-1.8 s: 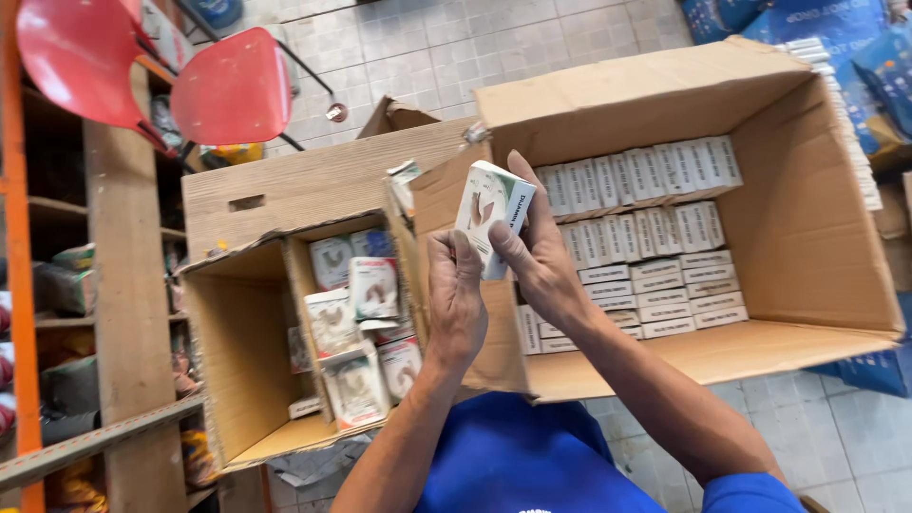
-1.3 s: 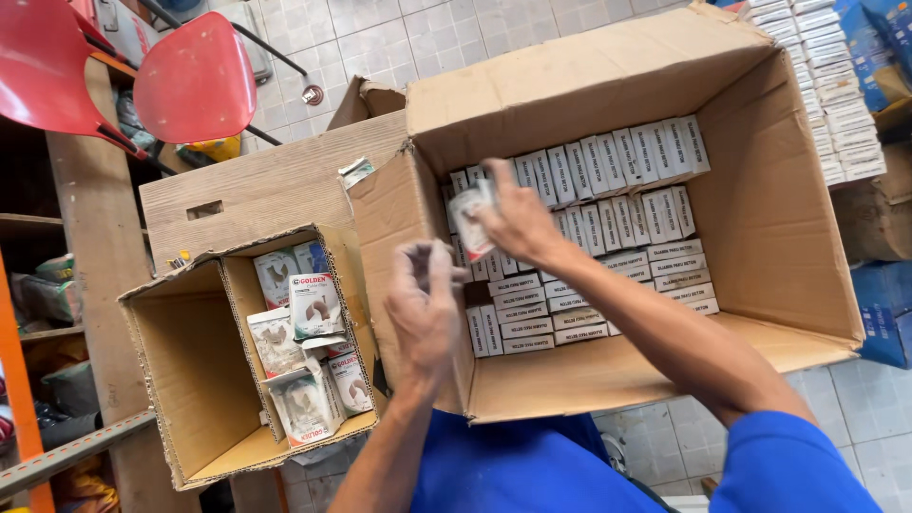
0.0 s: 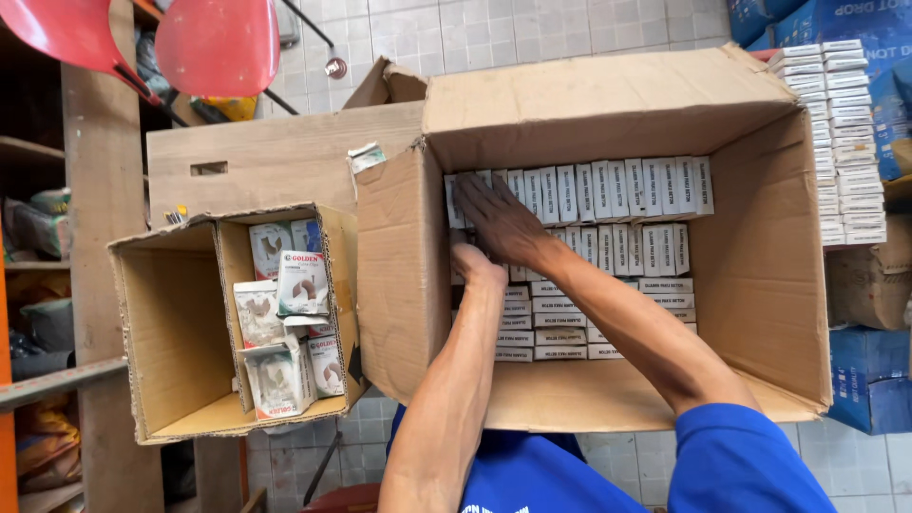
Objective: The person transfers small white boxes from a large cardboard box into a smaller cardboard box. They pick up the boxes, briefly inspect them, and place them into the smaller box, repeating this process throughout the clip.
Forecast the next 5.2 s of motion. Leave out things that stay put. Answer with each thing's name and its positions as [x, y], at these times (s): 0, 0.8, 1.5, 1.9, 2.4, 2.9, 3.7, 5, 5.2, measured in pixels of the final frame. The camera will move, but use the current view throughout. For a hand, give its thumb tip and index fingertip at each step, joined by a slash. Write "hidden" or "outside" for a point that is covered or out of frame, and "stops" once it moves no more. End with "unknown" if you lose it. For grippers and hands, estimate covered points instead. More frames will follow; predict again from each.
small white cable clip box: [227, 334] [227, 334] [178, 315] [142, 302] [49, 326] [80, 319] [82, 340] [134, 333] [169, 343]
left hand: [492, 241]/[481, 244] [336, 275]/[363, 256] [272, 311]/[287, 283] [206, 338]/[162, 261] [29, 347]/[66, 279] [96, 295]/[111, 255] [66, 310]/[128, 250] [154, 303]/[170, 266] [180, 317]/[190, 297]
right hand: [466, 230]/[447, 196] [521, 262]/[532, 190] [207, 365]/[177, 348] [169, 331]/[168, 291] [121, 295]/[164, 239] [125, 343]/[122, 288] [119, 351]/[128, 272] [194, 306]/[206, 248] [229, 298]/[248, 237]

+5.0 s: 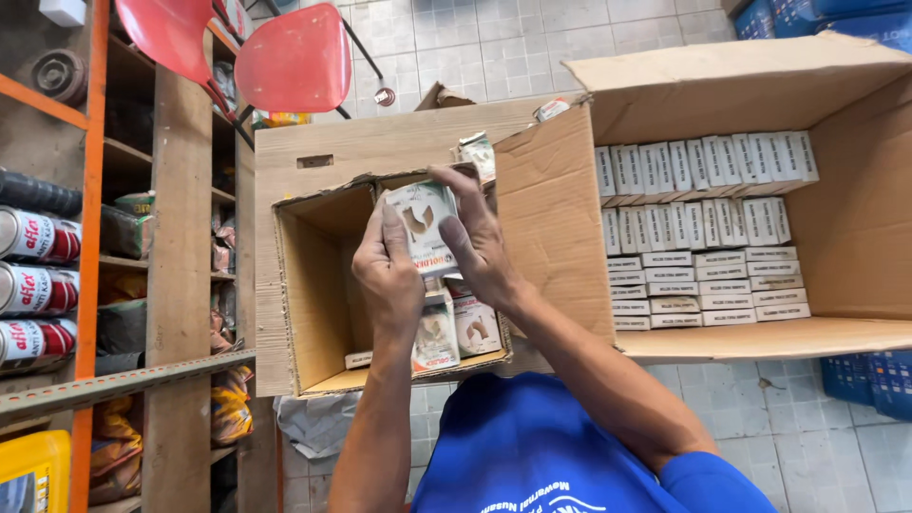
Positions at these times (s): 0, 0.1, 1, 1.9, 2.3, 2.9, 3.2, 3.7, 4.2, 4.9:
small white cable clip box: [425, 228] [462, 233] [722, 210] [844, 227] [815, 220] [797, 211] stops
small white cable clip box: [359, 359] [359, 359] [359, 359] [359, 359] [359, 359] [359, 359] [359, 359] [359, 359] [359, 359] [321, 266]
left hand: [399, 222]/[392, 199] [445, 225]/[441, 213] [739, 247]/[723, 182] [843, 247]/[791, 228] [848, 242]/[783, 251] [818, 217]/[772, 212] [818, 211]/[774, 213] [814, 145]/[832, 160] [355, 280]/[356, 285] [339, 284]/[334, 262]
right hand: [444, 221]/[443, 175] [462, 221]/[471, 170] [758, 166]/[709, 185] [863, 251]/[864, 217] outside outside outside [867, 196]/[863, 140] [506, 263]/[490, 236] [396, 295]/[390, 239]

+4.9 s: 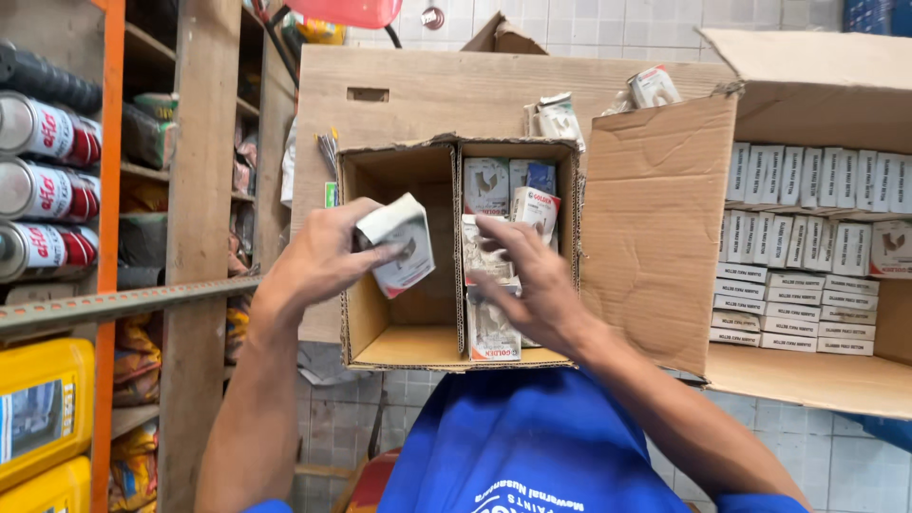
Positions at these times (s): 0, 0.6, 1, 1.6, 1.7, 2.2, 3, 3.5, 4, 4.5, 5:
small white cable clip box: [398, 245] [593, 210] [655, 214] [684, 222] [689, 223] [765, 256] outside outside [893, 254] [911, 233] [882, 225]
left hand: [405, 261]/[400, 233] [614, 271]/[581, 181] [647, 250]/[636, 183] [658, 257]/[655, 182] [659, 254]/[659, 183] [752, 298]/[774, 203] [775, 159]/[777, 95] [829, 187]/[840, 158] [791, 186]/[831, 185] [797, 179]/[823, 175] [789, 181]/[792, 166]
right hand: [473, 289]/[478, 226] [558, 302]/[597, 194] [661, 235]/[682, 207] [697, 258]/[709, 246] [697, 261]/[712, 250] [783, 252]/[780, 231] outside [901, 230]/[863, 177] [855, 298]/[902, 213] [887, 300]/[897, 289] [869, 277]/[887, 268]

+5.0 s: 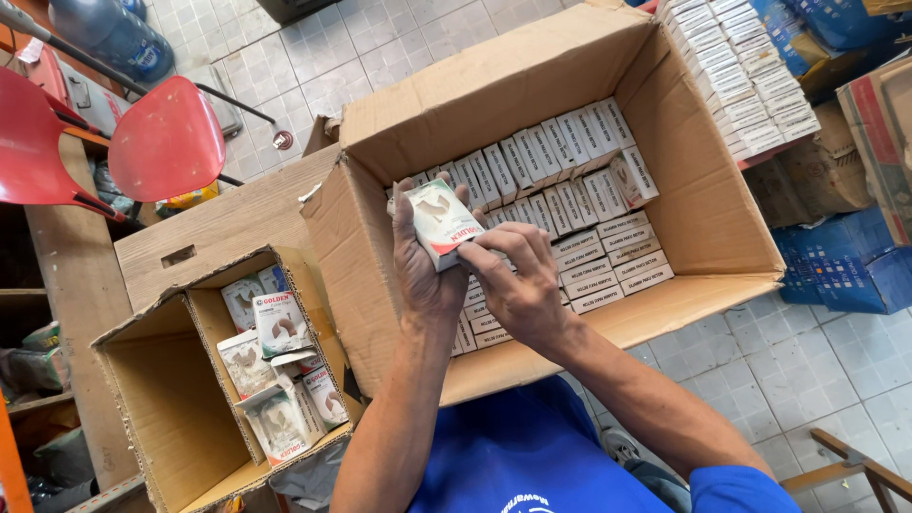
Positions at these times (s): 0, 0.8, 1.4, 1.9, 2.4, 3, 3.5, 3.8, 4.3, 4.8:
small white cable clip box: [440, 222] [436, 226] [438, 232] [456, 211] [515, 212] [613, 181] [617, 172] stops
left hand: [404, 205]/[413, 188] [415, 208]/[405, 188] [424, 220]/[420, 195] [456, 223]/[441, 178] [523, 184]/[515, 183] [635, 170]/[602, 177] [643, 159]/[609, 180] [646, 154]/[613, 182] [644, 171]/[613, 192] [644, 175]/[615, 192]
right hand: [468, 262]/[460, 254] [473, 262]/[476, 257] [469, 272]/[478, 271] [466, 272]/[460, 263] [543, 254]/[525, 245] [628, 221]/[615, 219] [623, 211]/[626, 220] [626, 209]/[627, 221] stops

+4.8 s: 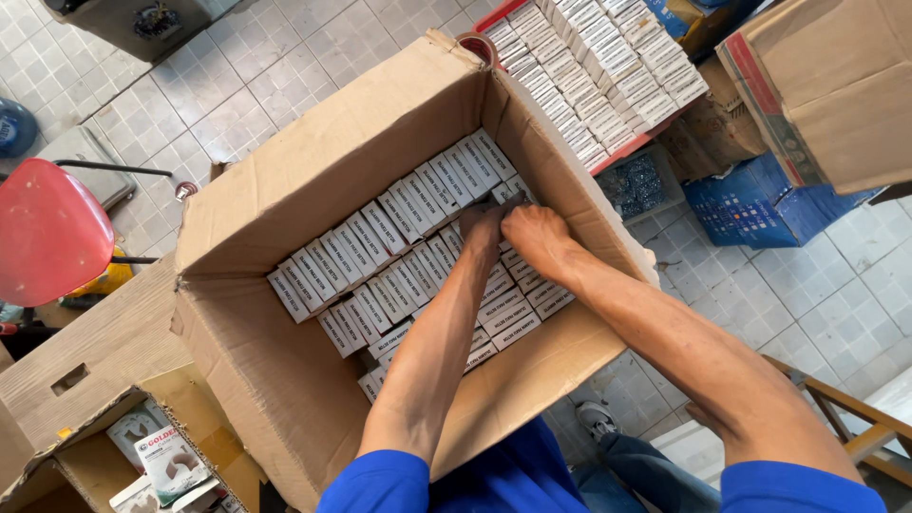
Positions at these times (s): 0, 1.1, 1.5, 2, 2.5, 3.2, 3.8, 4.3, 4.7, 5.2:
small white cable clip box: [506, 195] [485, 229] stops
white Golden box with loose flap: [172, 463] [168, 462] [151, 433] outside outside outside outside [147, 507] [139, 510] [139, 509]
left hand: [526, 201]/[508, 216] [126, 468]/[106, 442] [104, 468]/[78, 451] outside outside outside outside outside/[98, 507] outside/[95, 501] outside
right hand: [522, 232]/[523, 248] [324, 365]/[316, 335] outside/[128, 488] outside outside outside outside outside outside outside

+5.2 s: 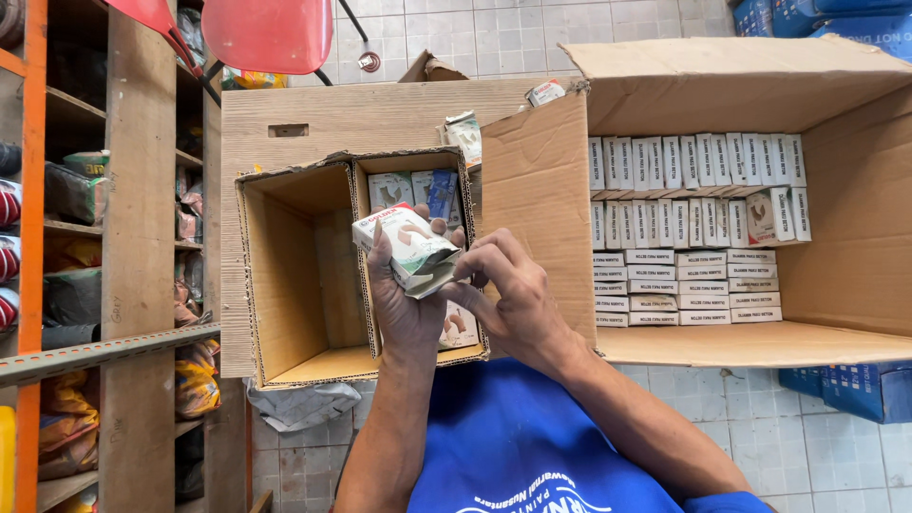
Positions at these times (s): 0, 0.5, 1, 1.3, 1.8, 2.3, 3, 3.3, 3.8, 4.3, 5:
white Golden box with loose flap: [408, 248] [406, 242] [415, 239] [419, 239] [438, 238] [467, 242] [470, 215] [462, 204] [429, 227] stops
left hand: [390, 244]/[390, 218] [383, 242]/[380, 214] [396, 240]/[395, 212] [404, 240]/[401, 209] [433, 247]/[423, 189] [462, 240]/[472, 243] [458, 226]/[476, 216] [454, 235]/[439, 203] [394, 229]/[378, 158] [387, 231]/[395, 180] [390, 228]/[409, 182]
right hand: [445, 293]/[460, 281] [447, 279]/[446, 273] [461, 268]/[443, 273] [459, 271]/[445, 274] [466, 276]/[463, 276] [566, 227]/[549, 153] [486, 292]/[546, 188] [510, 255]/[537, 238] [479, 262]/[488, 236] [476, 268]/[478, 251] [477, 260]/[482, 244]

